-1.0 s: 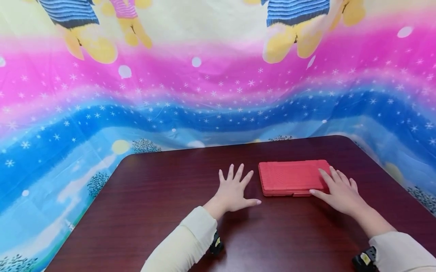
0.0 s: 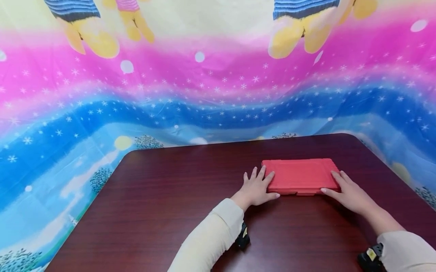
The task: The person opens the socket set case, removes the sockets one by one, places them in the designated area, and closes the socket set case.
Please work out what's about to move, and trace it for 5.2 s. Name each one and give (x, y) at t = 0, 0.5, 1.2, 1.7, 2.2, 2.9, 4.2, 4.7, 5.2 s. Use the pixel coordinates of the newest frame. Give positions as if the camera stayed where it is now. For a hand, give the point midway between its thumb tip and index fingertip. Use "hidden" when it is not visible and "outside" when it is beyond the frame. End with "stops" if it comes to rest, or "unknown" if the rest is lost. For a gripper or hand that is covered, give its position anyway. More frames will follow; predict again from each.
red plastic socket set case: (302, 176) (302, 176) (293, 177) (282, 179) (268, 181) (246, 186) (226, 191) stops
right hand: (330, 179) (332, 180) (323, 181) (311, 184) (297, 186) (275, 192) (259, 199) (253, 207) (241, 216)

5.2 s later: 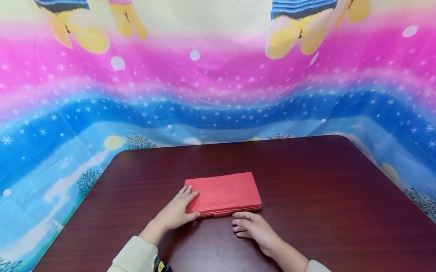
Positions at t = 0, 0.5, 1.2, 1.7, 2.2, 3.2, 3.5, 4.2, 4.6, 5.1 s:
right hand: (237, 218) (233, 218) (236, 215) (235, 215) (230, 210) (227, 211) (226, 217) (252, 197) (251, 198) (251, 188)

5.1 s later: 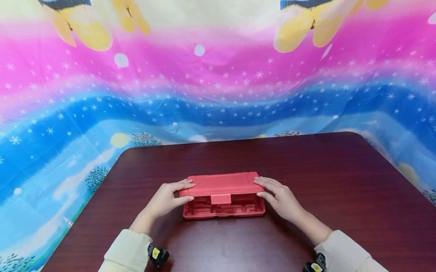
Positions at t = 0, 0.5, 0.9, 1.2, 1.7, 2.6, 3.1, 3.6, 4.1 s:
left hand: (196, 192) (191, 184) (188, 180) (188, 173) (186, 167) (194, 215) (196, 222) (197, 221) unknown
right hand: (258, 189) (257, 178) (257, 172) (255, 166) (254, 156) (252, 157) (250, 157) (249, 153) (249, 152)

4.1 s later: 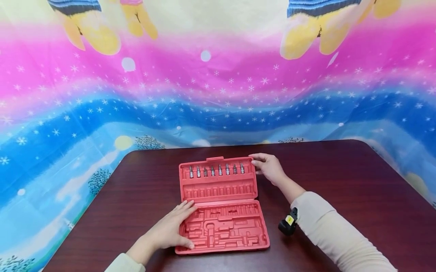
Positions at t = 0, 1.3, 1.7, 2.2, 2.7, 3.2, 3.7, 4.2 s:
right hand: (253, 158) (255, 173) (256, 173) (255, 171) (248, 172) stops

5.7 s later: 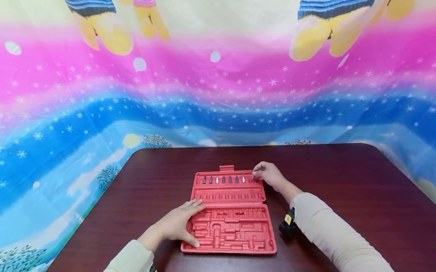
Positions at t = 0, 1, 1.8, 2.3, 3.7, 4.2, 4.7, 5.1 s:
small metal bit socket: (253, 178) (265, 177) (281, 180) (286, 184) (287, 192) stops
right hand: (256, 172) (268, 173) (284, 175) (288, 179) (287, 188) (288, 188) (287, 181) (278, 179)

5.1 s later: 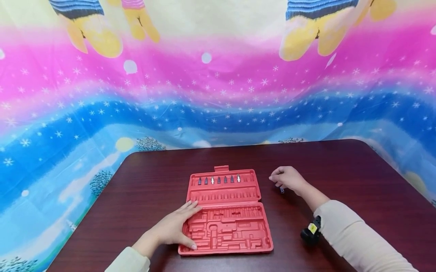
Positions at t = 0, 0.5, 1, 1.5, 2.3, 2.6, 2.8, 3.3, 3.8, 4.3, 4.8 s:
small metal bit socket: (238, 179) (238, 179) (238, 179) (238, 179) (238, 179) (239, 179) (239, 179) (239, 179) (239, 178) (243, 175) (255, 173)
right hand: (273, 177) (261, 176) (251, 175) (243, 173) (239, 174) (239, 175) (240, 176) (240, 176) (242, 172) (246, 170) (257, 168)

